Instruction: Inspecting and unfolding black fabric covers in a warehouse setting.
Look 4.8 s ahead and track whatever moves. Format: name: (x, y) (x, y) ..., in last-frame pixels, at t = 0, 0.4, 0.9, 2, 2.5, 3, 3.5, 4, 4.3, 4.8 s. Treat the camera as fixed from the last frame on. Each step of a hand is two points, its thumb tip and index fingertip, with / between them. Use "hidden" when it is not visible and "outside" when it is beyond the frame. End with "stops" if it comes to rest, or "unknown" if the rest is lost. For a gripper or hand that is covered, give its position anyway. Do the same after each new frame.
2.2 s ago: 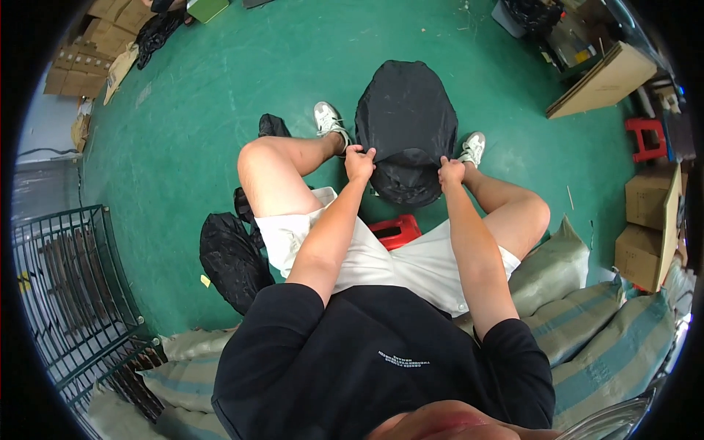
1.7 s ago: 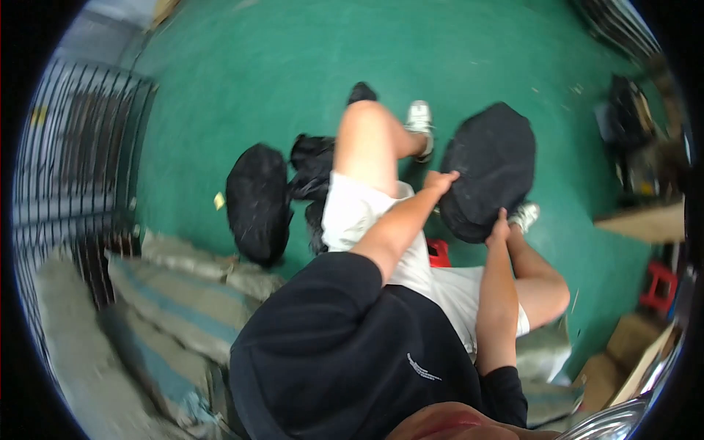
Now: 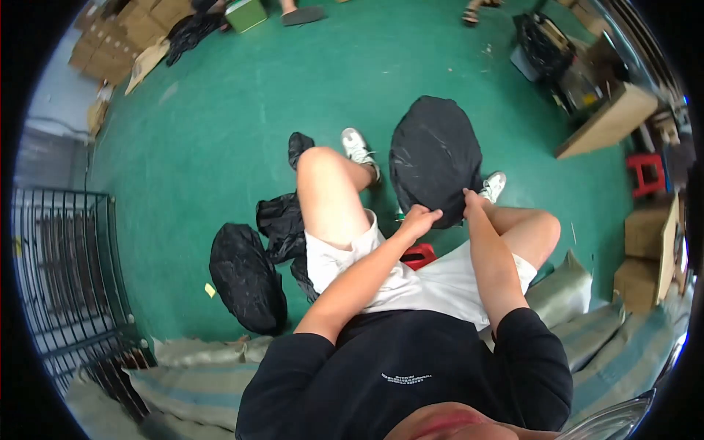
black fabric cover: (436, 158) (447, 161) (442, 157) (451, 158) (449, 159) (456, 158) (472, 152) (476, 135) (478, 130) (462, 138)
heap of crumpled black covers: (284, 222) (284, 222) (284, 222) (284, 222) (284, 222) (284, 222) (284, 222) (312, 212) (331, 214) (333, 223)
left hand: (455, 213)/(445, 215) (423, 188)/(398, 202) (421, 189)/(400, 186) (431, 177)/(420, 184) (429, 177)/(425, 184) (437, 182)/(425, 191) (283, 215)/(283, 218) (300, 214)/(277, 217) (358, 213)/(341, 202) (318, 265)/(314, 279)
right hand: (478, 190)/(486, 198) (472, 192)/(475, 201) (467, 188)/(469, 191) (477, 191)/(483, 197) (474, 190)/(468, 193) (475, 188)/(476, 194) (483, 191)/(482, 197) (489, 195)/(487, 201) (491, 197)/(488, 204) (475, 189)/(474, 196)

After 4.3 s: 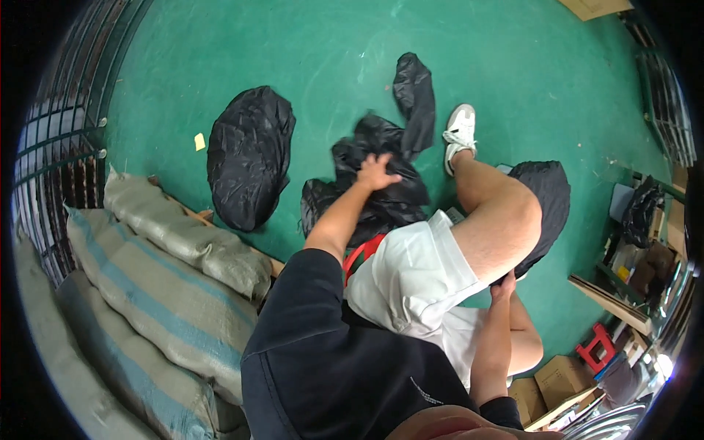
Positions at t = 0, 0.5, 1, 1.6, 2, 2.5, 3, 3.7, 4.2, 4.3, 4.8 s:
black fabric cover: (549, 203) (533, 198) (506, 205) (516, 210) (524, 210) (529, 217) (521, 213) (522, 213) (553, 208) (563, 201) (616, 176)
heap of crumpled black covers: (380, 170) (370, 173) (385, 203) stops
left hand: (400, 180)/(388, 153) (324, 200)/(308, 206) (378, 148)/(376, 142) (491, 227)/(458, 206) (498, 225)/(471, 202) (502, 233)/(484, 222) (502, 230)/(504, 233) (511, 236)/(505, 228) (568, 204)/(565, 195) (581, 193)/(578, 188) (644, 151)/(645, 160)
right hand: (512, 261)/(502, 259) (507, 245)/(499, 243) (503, 244)/(499, 250) (507, 243)/(503, 244) (510, 244)/(502, 242) (513, 252)/(502, 246) (519, 245)/(509, 234) (520, 249)/(513, 240) (550, 258)/(543, 242) (541, 263)/(531, 241) (537, 233)/(522, 218)

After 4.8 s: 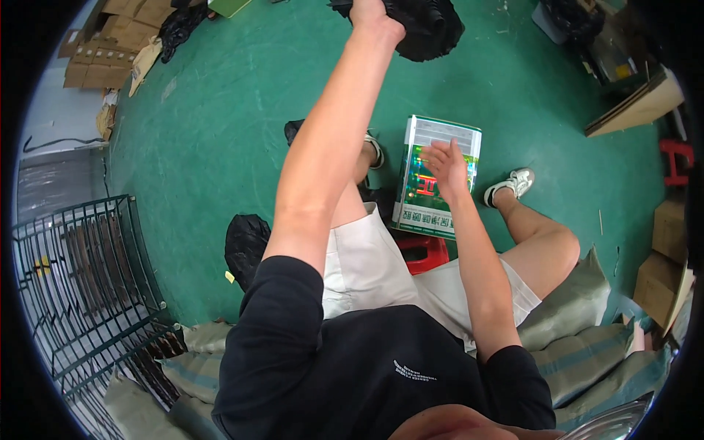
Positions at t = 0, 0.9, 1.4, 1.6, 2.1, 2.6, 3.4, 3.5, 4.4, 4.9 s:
black fabric cover: (418, 22) (202, 247) (245, 253) (215, 268) (249, 268) (249, 263) stops
black fabric cover: hidden hidden hidden hidden hidden hidden (344, 199) (337, 195) (420, 117) (516, 139)
left hand: outside (202, 299)/(199, 271) (287, 305)/(279, 283) (269, 326)/(258, 309) (271, 300)/(273, 300) (269, 298)/(259, 312) (357, 198)/(350, 198) (344, 197)/(341, 200) (468, 225)/(475, 223) (461, 173)/(455, 154)
right hand: (455, 140)/(433, 144) (348, 123)/(318, 135) (289, 129)/(277, 155) (240, 168)/(236, 193) (306, 123)/(321, 124) (349, 105)/(355, 98) (522, 148)/(520, 143) (505, 155)/(503, 149) (498, 135)/(474, 129) (511, 130)/(510, 114)

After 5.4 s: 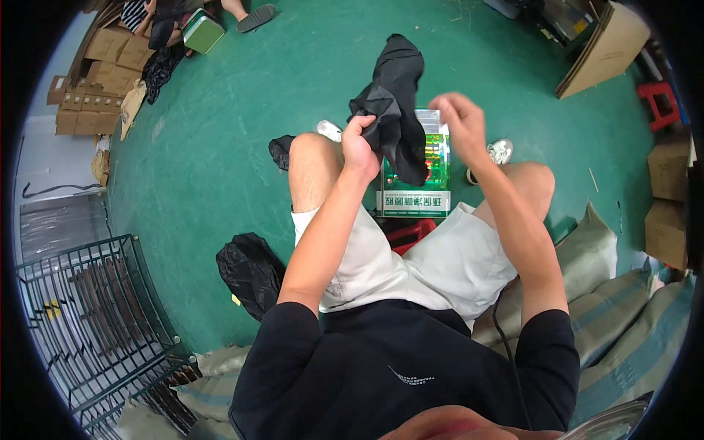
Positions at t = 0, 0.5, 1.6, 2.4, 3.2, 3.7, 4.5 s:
black fabric cover: (394, 108) (408, 122) (417, 123) (427, 125) (413, 115) (402, 101) (415, 113)
left hand: (369, 119)/(384, 109) (380, 133)/(382, 110) (412, 131)/(368, 106) (394, 128)/(393, 116) (330, 75)/(357, 80) (303, 77)/(339, 67) (357, 106)/(364, 81)
right hand: (433, 111)/(427, 111) (451, 104)/(443, 89) (444, 99)/(435, 97) (451, 97)/(447, 98) (506, 115)/(456, 72) (530, 78)/(467, 58) (490, 116)/(479, 90)

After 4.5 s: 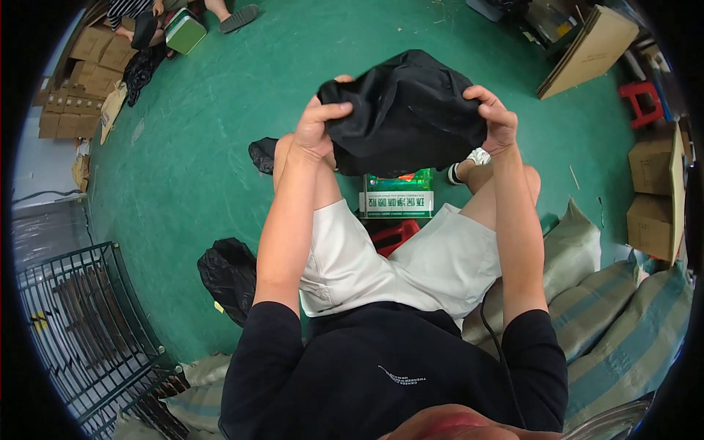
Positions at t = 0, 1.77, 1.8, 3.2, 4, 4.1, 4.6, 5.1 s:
black fabric cover: (405, 113) (418, 117) (415, 119) (405, 126) (400, 184) (407, 184) (392, 168) (394, 167)
left hand: (347, 105)/(354, 81) (343, 82)/(360, 84) (342, 80)/(360, 81) (338, 88)/(346, 102) (347, 158)/(345, 165) (361, 157)/(359, 165) (350, 116)/(348, 124) (352, 122)/(353, 133)
right hand: (478, 117)/(468, 91) (509, 99)/(464, 79) (508, 107)/(464, 83) (480, 91)/(472, 87) (435, 148)/(434, 146) (440, 146)/(440, 146) (430, 117)/(434, 120) (431, 119)/(434, 123)

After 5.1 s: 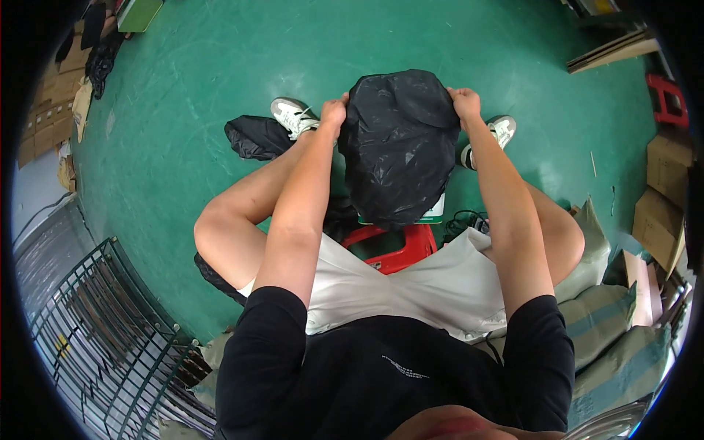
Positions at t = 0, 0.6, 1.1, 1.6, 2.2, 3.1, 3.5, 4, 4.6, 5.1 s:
black fabric cover: (398, 145) (403, 143) (397, 140) (394, 121) (395, 124) (389, 121) (391, 121) (382, 115) (410, 124) (402, 115)
left hand: (347, 91)/(349, 103) (363, 160)/(355, 158) (366, 180)/(359, 192) (361, 163)/(357, 158) (323, 75)/(330, 85) (327, 107)/(327, 103) (341, 66)/(353, 87) (325, 55)/(333, 64) (350, 78)/(367, 92) (370, 137)/(360, 143)
right hand: (446, 89)/(449, 94) (445, 156)/(449, 161) (444, 172)/(445, 180) (444, 153)/(440, 162) (431, 114)/(445, 93) (412, 115)/(415, 89) (416, 122)/(418, 96) (407, 121)/(409, 94) (462, 128)/(458, 134) (453, 137)/(447, 142)

